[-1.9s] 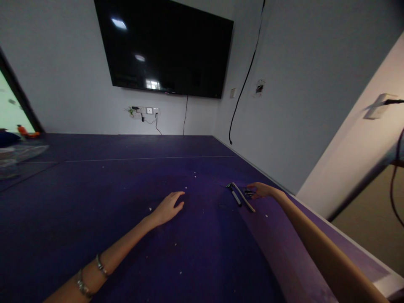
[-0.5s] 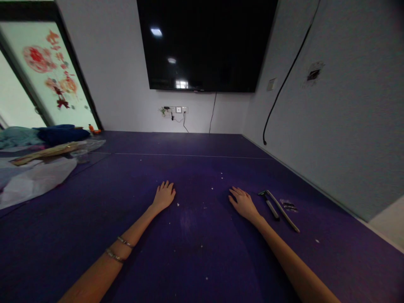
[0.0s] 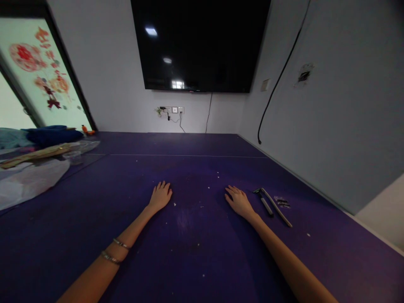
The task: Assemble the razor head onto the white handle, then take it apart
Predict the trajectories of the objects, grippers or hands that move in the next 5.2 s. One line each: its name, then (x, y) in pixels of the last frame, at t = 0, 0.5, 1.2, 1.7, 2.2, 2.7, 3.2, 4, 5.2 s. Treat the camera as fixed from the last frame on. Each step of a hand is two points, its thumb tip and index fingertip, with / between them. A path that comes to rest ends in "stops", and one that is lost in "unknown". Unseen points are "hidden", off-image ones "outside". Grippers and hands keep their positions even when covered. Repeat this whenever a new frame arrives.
black and silver razor handle: (266, 205) (266, 205) (262, 198) (229, 190) (222, 192) (188, 201) (189, 201) (193, 198) (193, 201)
white toothbrush: (276, 207) (276, 207) (276, 207) (276, 207) (276, 207) (274, 204) (273, 205) (204, 203) (202, 206)
dark razor head: (257, 191) (257, 191) (255, 188) (220, 176) (218, 177) (188, 187) (190, 189) stops
left hand: (170, 190)/(169, 184) (170, 187)/(170, 184) (198, 190)/(201, 192) (229, 185)/(227, 196) (224, 187)/(218, 198) (190, 196)/(187, 201) (193, 198)/(186, 203) (196, 200)/(191, 203) (182, 183)/(179, 192)
right hand: (226, 196)/(226, 189) (265, 194)/(261, 190) (265, 204)/(264, 207) (231, 196)/(229, 196) (221, 201)/(221, 197) (272, 205)/(272, 208) (275, 210)/(279, 215) (204, 207)/(207, 211) (279, 200)/(278, 192)

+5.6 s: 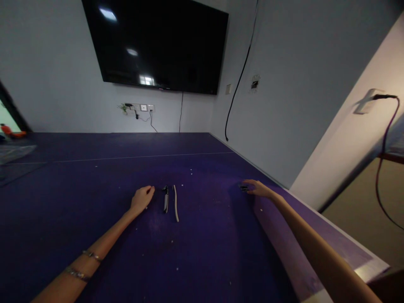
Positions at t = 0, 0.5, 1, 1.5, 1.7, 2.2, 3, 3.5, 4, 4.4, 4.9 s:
black and silver razor handle: (166, 201) (166, 201) (166, 201) (166, 201) (166, 201) (166, 201) (166, 201) (166, 203) (166, 202) (152, 193) (151, 197)
clear pack of razor cartridges: (244, 187) (237, 187) (191, 192) (184, 193) stops
dark razor head: (165, 189) (165, 189) (165, 189) (165, 189) (165, 189) (165, 189) (165, 189) (165, 190) (166, 189) (155, 181) (157, 186)
left hand: (154, 187)/(152, 196) (154, 188)/(153, 197) (155, 190)/(154, 198) (155, 191)/(155, 199) (156, 191)/(155, 198) (150, 189)/(150, 190) (142, 192)/(138, 187) (165, 196)/(162, 197) (170, 194)/(167, 197) (156, 183)/(158, 188) (155, 185)/(155, 194)
right hand: (249, 192)/(242, 184) (242, 191)/(236, 180) (196, 198)/(191, 186) (189, 198)/(185, 186) (189, 198)/(184, 186) (200, 187)/(197, 182) (209, 185)/(208, 180) stops

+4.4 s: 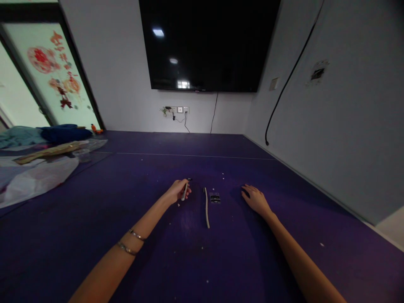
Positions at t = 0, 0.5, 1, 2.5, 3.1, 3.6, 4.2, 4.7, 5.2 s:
black and silver razor handle: (185, 191) (183, 194) hidden (201, 195) stops
dark razor head: (188, 179) (189, 185) hidden (204, 185) stops
right hand: (243, 192)/(242, 187) (243, 193)/(242, 187) (243, 193)/(242, 187) (209, 187)/(206, 186) (209, 188)/(207, 186) (209, 188)/(207, 189) (209, 189)/(206, 187) stops

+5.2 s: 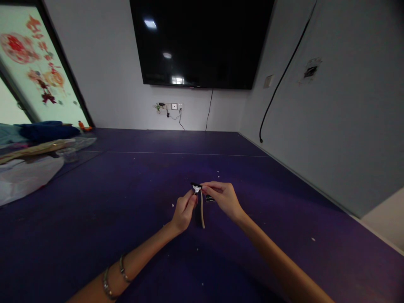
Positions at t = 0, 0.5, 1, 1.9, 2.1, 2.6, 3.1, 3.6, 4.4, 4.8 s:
black and silver razor handle: (194, 194) (195, 195) (200, 199) (177, 176) (179, 177) (184, 179) (196, 182) (200, 187) (200, 191) (203, 192)
white toothbrush: (202, 209) (202, 209) (202, 209) (202, 209) (202, 209) (199, 208) (216, 176) (224, 181) (219, 182) (222, 179)
dark razor head: (196, 184) (197, 184) (202, 178) (188, 187) (188, 187) hidden hidden hidden hidden hidden
left hand: (196, 196)/(199, 202) (197, 196)/(201, 201) (202, 202)/(204, 208) (177, 173)/(183, 181) (179, 174)/(184, 182) (182, 176)/(190, 183) (201, 184)/(201, 183) (206, 190)/(203, 189) (207, 194)/(205, 193) (206, 194)/(204, 193)
right hand: (203, 188)/(200, 185) (203, 188)/(202, 184) (209, 182)/(206, 179) (190, 189)/(188, 190) (195, 186)/(192, 186) (198, 209)/(203, 210) (225, 182)/(221, 187) (232, 186)/(228, 185) stops

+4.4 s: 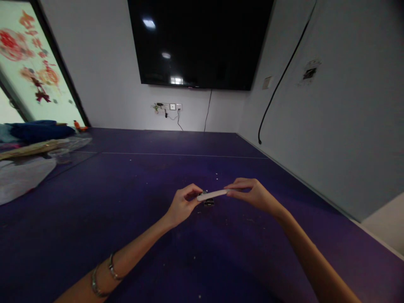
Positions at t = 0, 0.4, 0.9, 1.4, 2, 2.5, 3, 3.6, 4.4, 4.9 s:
black and silver razor handle: (198, 195) (201, 196) (200, 197) (200, 196) (200, 197) (195, 194) (194, 185) (194, 185) (196, 187) (198, 189)
white toothbrush: (218, 193) (221, 189) (220, 191) (224, 193) (226, 192) (229, 175) (216, 183) (209, 214) (212, 216) (213, 211)
left hand: (205, 198)/(203, 197) (204, 198)/(202, 198) (204, 198)/(202, 197) (205, 199)/(204, 197) (206, 200)/(204, 198) (201, 192)/(197, 192) (195, 187)/(200, 191) (198, 189)/(198, 191) (199, 191)/(200, 194) (200, 192)/(201, 195)
right hand: (229, 193)/(224, 190) (230, 190)/(226, 187) (230, 191)/(225, 188) (232, 192)/(227, 189) (234, 192)/(229, 189) (235, 181)/(233, 182) (219, 188)/(216, 181) (216, 216)/(212, 201) stops

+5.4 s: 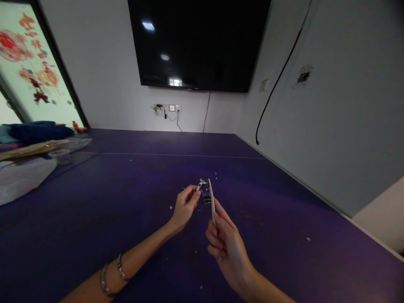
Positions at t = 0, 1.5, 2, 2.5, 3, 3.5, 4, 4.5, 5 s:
black and silver razor handle: (199, 188) (196, 185) (195, 186) (198, 190) (199, 191) (201, 203) (199, 193) (196, 191) (193, 186)
white toothbrush: (212, 202) (213, 205) (231, 177) (217, 185) (217, 187) (219, 187) (221, 187) (221, 187) (225, 186)
left hand: (201, 191)/(202, 194) (200, 189)/(201, 189) (201, 187)/(199, 191) (202, 191)/(203, 196) (203, 192)/(204, 197) (203, 194)/(209, 203) (202, 191)/(206, 197) (200, 193)/(202, 193) (197, 189)/(198, 187)
right hand: (214, 213)/(212, 200) (218, 212)/(211, 202) (239, 174)/(230, 192) (221, 184)/(227, 197) (221, 186)/(225, 197) (221, 186)/(225, 197) (224, 186)/(227, 196) (225, 185)/(228, 192) (229, 183)/(232, 190)

